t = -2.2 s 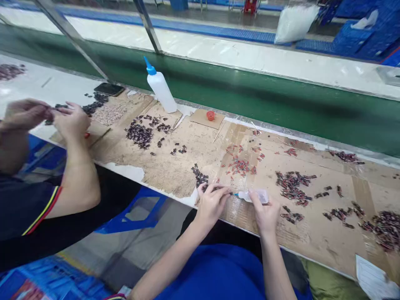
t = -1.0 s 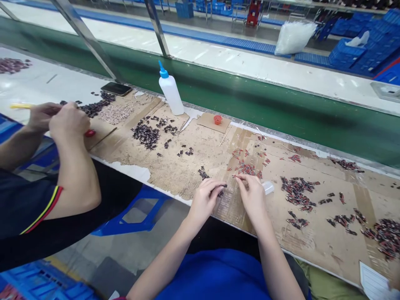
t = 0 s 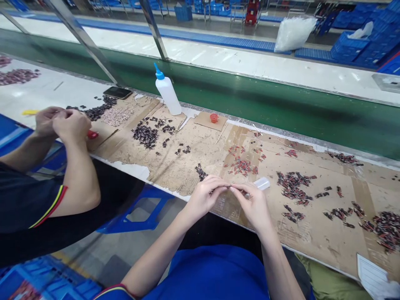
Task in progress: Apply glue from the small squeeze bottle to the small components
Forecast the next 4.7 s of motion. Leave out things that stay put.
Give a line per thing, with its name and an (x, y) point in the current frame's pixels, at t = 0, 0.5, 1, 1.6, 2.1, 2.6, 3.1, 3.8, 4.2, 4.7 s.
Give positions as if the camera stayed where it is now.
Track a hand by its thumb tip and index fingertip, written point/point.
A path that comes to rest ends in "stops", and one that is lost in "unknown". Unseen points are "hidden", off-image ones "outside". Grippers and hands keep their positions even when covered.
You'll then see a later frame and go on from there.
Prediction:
small squeeze bottle with blue tip: (261, 184) (261, 184) (261, 184) (261, 184) (258, 186) (274, 191) (263, 192) (259, 189) stops
small dark component: (228, 187) (231, 188) (231, 190) (265, 191) hidden hidden hidden hidden hidden hidden
left hand: (226, 187)/(232, 189) (228, 189)/(232, 190) (229, 192)/(233, 192) (238, 192)/(240, 181) (217, 184)/(221, 187) (233, 194)/(235, 194) (231, 190)/(236, 190) stops
right hand: (232, 187)/(227, 188) (234, 188)/(231, 184) (235, 190)/(233, 189) (270, 194)/(268, 194) (253, 180)/(267, 177) (274, 183)/(270, 191) (261, 186)/(260, 196) (255, 186)/(253, 193) stops

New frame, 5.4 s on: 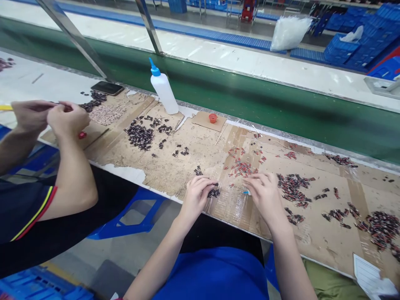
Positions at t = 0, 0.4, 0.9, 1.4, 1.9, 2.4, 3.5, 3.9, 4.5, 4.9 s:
small squeeze bottle with blue tip: (248, 193) (248, 193) (248, 193) (248, 193) (248, 193) (248, 193) (263, 186) (271, 186) (276, 189) (265, 190)
small dark component: (216, 184) (216, 184) (227, 185) (230, 190) (233, 194) (235, 201) hidden hidden hidden hidden
small dark component: hidden hidden hidden hidden hidden hidden hidden (219, 192) (230, 195) (228, 189)
left hand: (211, 185)/(218, 184) (212, 185)/(217, 185) (223, 188)/(227, 186) (228, 193)/(232, 193) (230, 196)/(233, 198) (232, 205)/(235, 207) (216, 195)/(218, 192) (219, 193)/(223, 193) (230, 194)/(229, 198) (227, 191)/(231, 190)
right hand: (246, 183)/(241, 182) (229, 184)/(229, 188) (231, 185)/(228, 183) (231, 191)/(231, 187) (235, 196)/(233, 192) (238, 205)/(233, 200) (261, 192)/(261, 185) (266, 194)/(267, 189) (286, 190)/(262, 192) (257, 195)/(268, 191)

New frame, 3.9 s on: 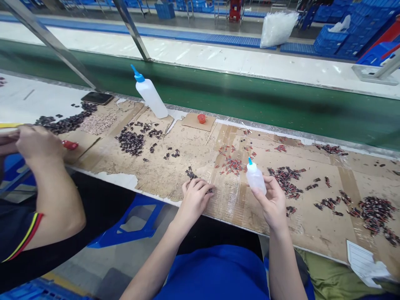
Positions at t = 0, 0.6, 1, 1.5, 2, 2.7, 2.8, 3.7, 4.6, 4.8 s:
small squeeze bottle with blue tip: (256, 178) (258, 179) (251, 182) (258, 179) (259, 177) (269, 192) (269, 192) (243, 191) (243, 192) (249, 192)
small dark component: (211, 190) (221, 191) (219, 186) (221, 189) (220, 188) (222, 194) stops
left hand: (211, 191)/(215, 190) (220, 190)/(221, 194) (217, 187)/(221, 187) (220, 190)/(219, 191) (218, 189)/(222, 187) (222, 196)/(221, 195) (221, 197)/(221, 194) (219, 195)/(221, 193) stops
right hand: (251, 186)/(254, 181) (268, 180)/(248, 185) (245, 189)/(256, 183) (255, 188)/(258, 181) (264, 178)/(249, 181) (282, 188)/(267, 188) (280, 188)/(266, 188) (240, 188)/(242, 194) (241, 188)/(243, 194) (248, 188)/(249, 193)

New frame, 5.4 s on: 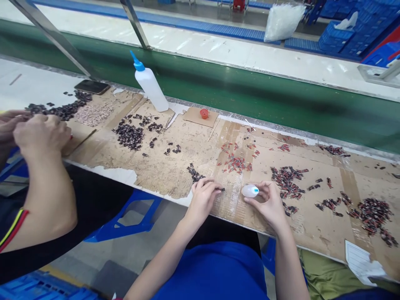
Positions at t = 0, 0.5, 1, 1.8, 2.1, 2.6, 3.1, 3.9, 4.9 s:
small dark component: (223, 189) (223, 188) (231, 191) (233, 202) (231, 202) (266, 210) hidden hidden hidden
tiny red piece: hidden (248, 167) (246, 198) (235, 201) (233, 201) hidden hidden hidden hidden
left hand: (217, 189)/(222, 190) (218, 189)/(223, 188) (226, 192)/(233, 189) (229, 207)/(236, 201) (229, 206)/(232, 203) (246, 213)/(245, 189) (201, 176)/(206, 179) (225, 192)/(227, 187) (224, 190)/(225, 189)
right hand: (245, 198)/(258, 189) (250, 167)/(248, 169) (252, 203)/(247, 193) (237, 206)/(233, 207) (234, 208)/(232, 208) (271, 212)/(269, 210) (245, 197)/(254, 184) (254, 192)/(252, 192) (250, 190)/(247, 194)

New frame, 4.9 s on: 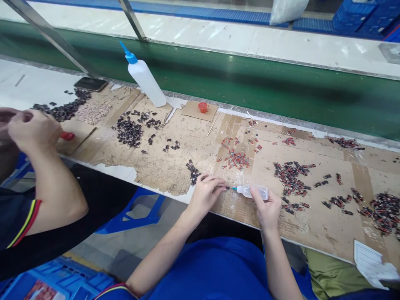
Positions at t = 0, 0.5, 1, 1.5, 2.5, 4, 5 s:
small squeeze bottle with blue tip: (253, 193) (252, 192) (259, 186) stops
small dark component: (227, 187) (227, 187) (227, 186) (227, 186) (226, 187) (229, 202) hidden
left hand: (224, 187)/(226, 185) (223, 186)/(226, 187) (224, 185)/(227, 181) (227, 170)/(233, 172) (224, 185)/(229, 186) (224, 204)/(228, 203) (202, 178)/(209, 179)
right hand: (251, 187)/(248, 191) (250, 188)/(249, 193) (251, 187)/(267, 185) (248, 201)/(265, 203) (237, 199)/(235, 198) (231, 207)/(227, 209) (283, 201)/(291, 193)

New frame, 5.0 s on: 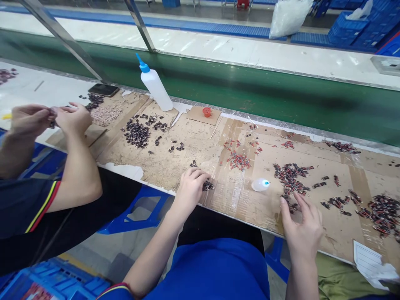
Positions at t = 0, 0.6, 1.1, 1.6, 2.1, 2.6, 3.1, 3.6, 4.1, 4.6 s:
small squeeze bottle with blue tip: (261, 184) (271, 182) (259, 185) (251, 186) (251, 187) (250, 187) (262, 182) (264, 187) stops
small dark component: hidden (227, 186) (228, 186) (228, 186) (228, 186) (228, 186) (228, 185) (217, 178) (210, 179) (217, 176)
left hand: (205, 177)/(212, 179) (226, 187)/(229, 186) (226, 187)/(228, 184) (225, 186)/(227, 185) (225, 186)/(227, 186) (225, 186)/(227, 186) (223, 187)/(227, 185) (213, 178)/(215, 179) (206, 181)/(210, 180) (212, 178)/(218, 177)
right hand: (282, 200)/(289, 192) (261, 191)/(268, 188) (259, 182)/(259, 185) (251, 182)/(250, 188) (250, 183)/(249, 187) (249, 183)/(248, 188) (254, 186)/(271, 188) (248, 199)/(261, 206) (234, 163)/(231, 168) (224, 176)/(222, 176)

